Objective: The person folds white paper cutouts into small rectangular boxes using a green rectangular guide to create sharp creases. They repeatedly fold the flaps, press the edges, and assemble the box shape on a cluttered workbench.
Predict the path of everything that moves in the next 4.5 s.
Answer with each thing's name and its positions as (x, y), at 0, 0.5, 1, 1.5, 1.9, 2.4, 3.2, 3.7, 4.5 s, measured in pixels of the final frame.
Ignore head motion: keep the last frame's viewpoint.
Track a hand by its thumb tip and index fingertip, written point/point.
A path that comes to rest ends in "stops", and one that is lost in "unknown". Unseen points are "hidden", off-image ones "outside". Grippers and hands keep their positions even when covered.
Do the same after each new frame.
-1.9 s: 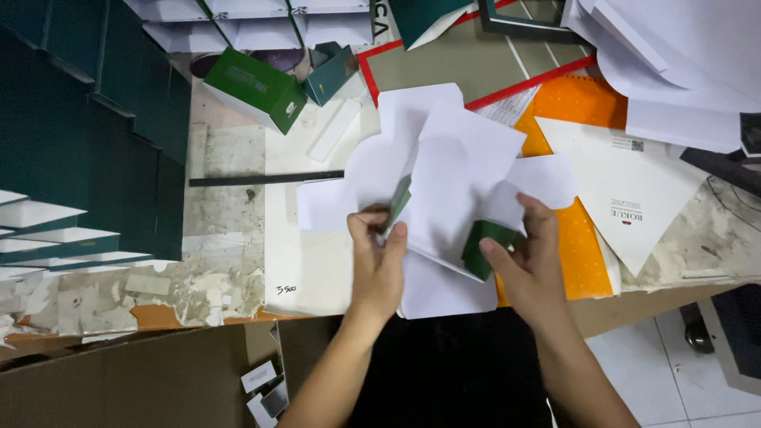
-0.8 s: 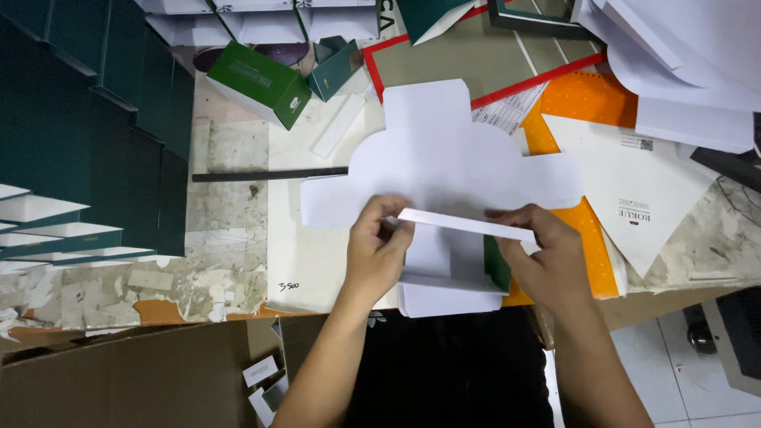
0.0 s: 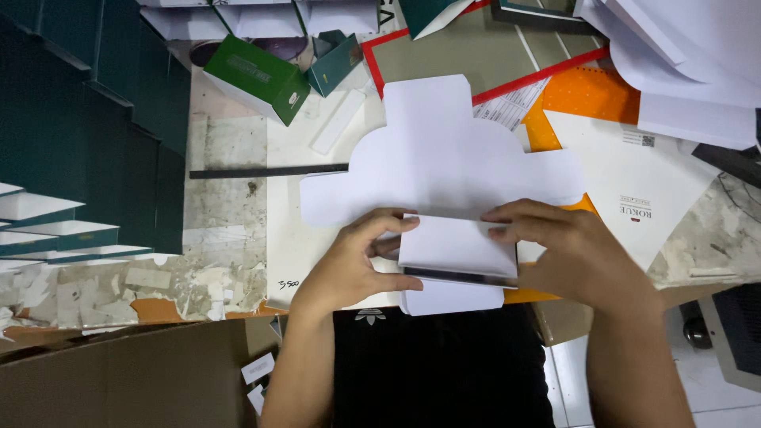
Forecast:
green and white paper box: (458, 250) (455, 248) (458, 249) (456, 253) (469, 208) (462, 221) (475, 266) (468, 273) (452, 253)
left hand: (419, 287)/(418, 231) (412, 241)/(419, 208) (416, 225)/(426, 228) (422, 229)/(431, 232) (425, 201)/(423, 145) (424, 206)/(427, 160) (438, 236)/(436, 198) (440, 240)/(433, 200) (424, 218)/(431, 178)
right hand: (493, 265)/(506, 247) (495, 245)/(487, 214) (509, 226)/(499, 226) (494, 215)/(479, 211) (460, 230)/(525, 160) (465, 231)/(490, 172) (500, 207)/(484, 228) (466, 218)/(458, 200) (474, 227)/(479, 173)

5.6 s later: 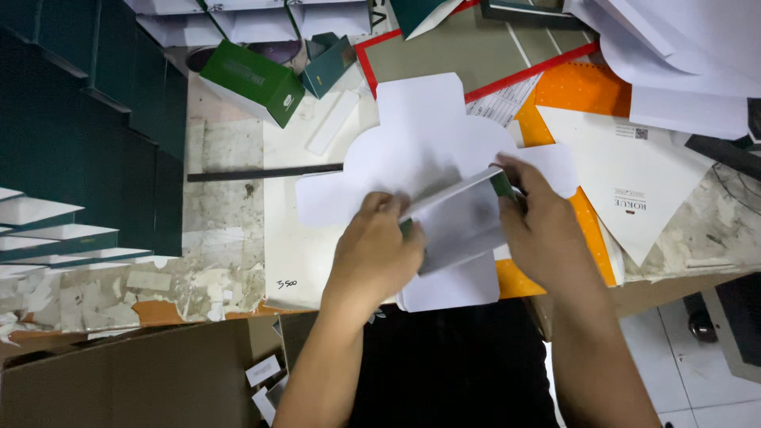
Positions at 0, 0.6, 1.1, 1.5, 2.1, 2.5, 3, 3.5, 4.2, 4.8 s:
green and white paper box: (458, 222) (480, 262) (476, 262) (479, 239) (469, 282) (461, 289) (458, 287) (463, 248) (464, 289) (422, 283)
left hand: (413, 223)/(405, 199) (450, 248)/(446, 227) (439, 251)/(444, 218) (453, 249)/(445, 180) (435, 229)/(473, 173) (428, 230)/(476, 168) (430, 235)/(471, 175) (436, 234)/(417, 165) (440, 272)/(447, 191) (379, 243)/(426, 222)
right hand: (500, 202)/(503, 157) (494, 233)/(475, 204) (484, 240)/(475, 201) (494, 225)/(516, 167) (477, 255)/(476, 191) (474, 257)/(469, 214) (476, 256)/(466, 211) (483, 238)/(489, 186) (483, 244)/(461, 221) (429, 267)/(422, 249)

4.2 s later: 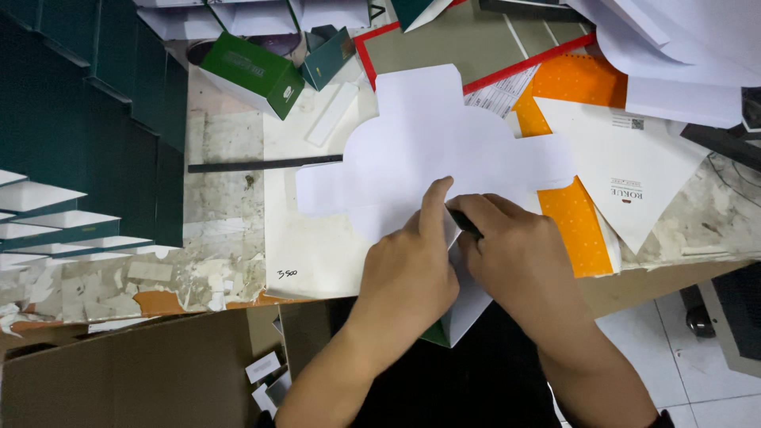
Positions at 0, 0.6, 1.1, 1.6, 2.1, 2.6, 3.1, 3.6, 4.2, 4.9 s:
green and white paper box: (461, 276) (420, 269) (398, 279) (164, 387) hidden hidden hidden hidden hidden hidden
white paper cutout with green flaps: (428, 174) (428, 174) (428, 174) (428, 174) (434, 186) (433, 180) (430, 174) (427, 171) (428, 162) (426, 153)
left hand: (438, 259)/(444, 179) (377, 228)/(423, 210) (357, 256)/(401, 233) (193, 372)/(123, 358) (387, 290)/(412, 258) (387, 264)/(413, 240) (403, 239)/(384, 184) (416, 243)/(422, 211) (402, 204)/(418, 159) (401, 177)/(402, 144)
right hand: (479, 232)/(458, 209) (427, 255)/(420, 236) (422, 293)/(391, 281) (463, 313)/(444, 250) (470, 299)/(452, 244) (485, 270)/(462, 241) (467, 225)/(479, 174) (448, 235)/(449, 203) (464, 195)/(462, 187) (410, 205)/(404, 165)

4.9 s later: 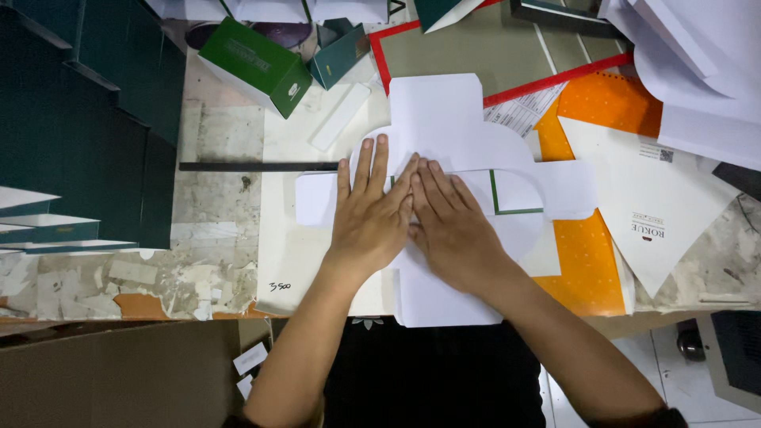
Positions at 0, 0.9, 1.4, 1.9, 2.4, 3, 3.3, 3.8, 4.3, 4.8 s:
white paper cutout with green flaps: (445, 178) (445, 188) (446, 186) (442, 192) (430, 231) (443, 206) (444, 194) (450, 190) (452, 184) (453, 184)
left hand: (412, 195)/(415, 157) (469, 227)/(434, 170) (416, 213)/(405, 174) (415, 214)/(405, 175) (338, 274)/(309, 235) (434, 281)/(442, 279) (433, 288)/(439, 285) (445, 265)/(441, 228) (452, 280)/(456, 252) (442, 249)/(458, 226)
right hand: (418, 222)/(415, 179) (487, 206)/(487, 167) (434, 217)/(426, 184) (481, 202)/(477, 175) (562, 208)/(525, 242) (500, 282)/(472, 282) (487, 287)/(476, 281) (476, 266)/(504, 228) (483, 268)/(495, 228) (479, 274)/(479, 225)

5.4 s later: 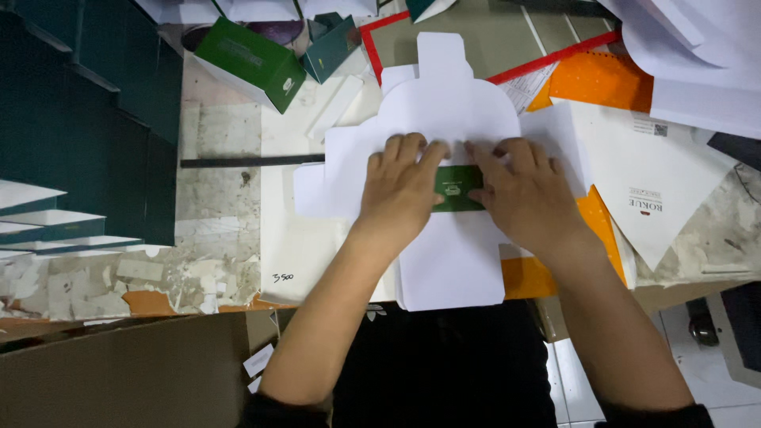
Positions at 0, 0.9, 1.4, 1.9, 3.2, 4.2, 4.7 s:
white paper cutout with green flaps: (445, 149) (444, 149) (449, 149) (453, 157) (449, 178) (444, 175) (442, 167)
left hand: (436, 197)/(442, 160) (463, 207)/(435, 149) (496, 217)/(461, 166) (347, 206)/(339, 155) (400, 259)/(425, 242) (430, 233)/(436, 215) (414, 210)/(446, 161)
right hand: (478, 192)/(474, 156) (467, 206)/(467, 165) (481, 208)/(483, 169) (475, 198)/(473, 176) (493, 261)/(491, 251) (467, 247)/(476, 213) (487, 205)/(483, 198)

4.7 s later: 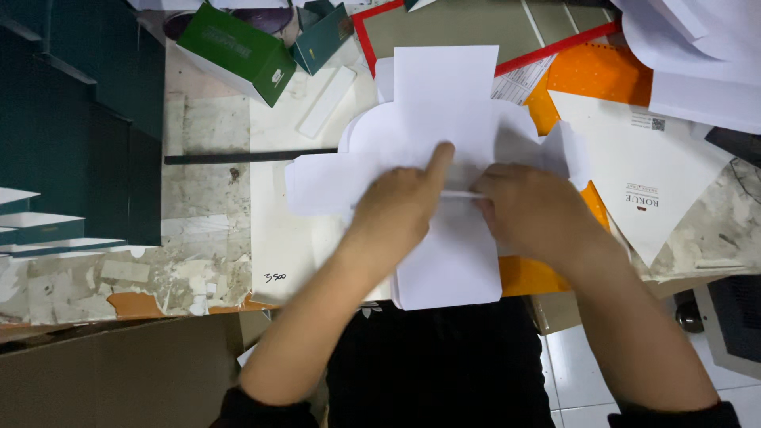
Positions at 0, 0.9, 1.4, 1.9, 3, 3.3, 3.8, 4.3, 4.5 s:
white paper cutout with green flaps: (440, 164) (443, 156) (443, 150) (444, 156) (425, 172) (444, 167) (440, 165) (442, 160) (443, 158)
left hand: (411, 208)/(444, 158) (413, 172)/(418, 140) (425, 180)/(429, 146) (405, 181)/(409, 150) (430, 260)/(440, 255) (430, 248)/(441, 245) (443, 250)/(429, 254) (439, 245)/(448, 232) (449, 264)/(448, 230)
right hand: (485, 203)/(481, 195) (470, 190)/(466, 155) (456, 264)/(443, 217) (445, 325)/(427, 304) (493, 244)/(473, 241) (487, 259)/(475, 255) (477, 256)/(489, 242) (517, 215)/(572, 172) (465, 266)/(466, 209)

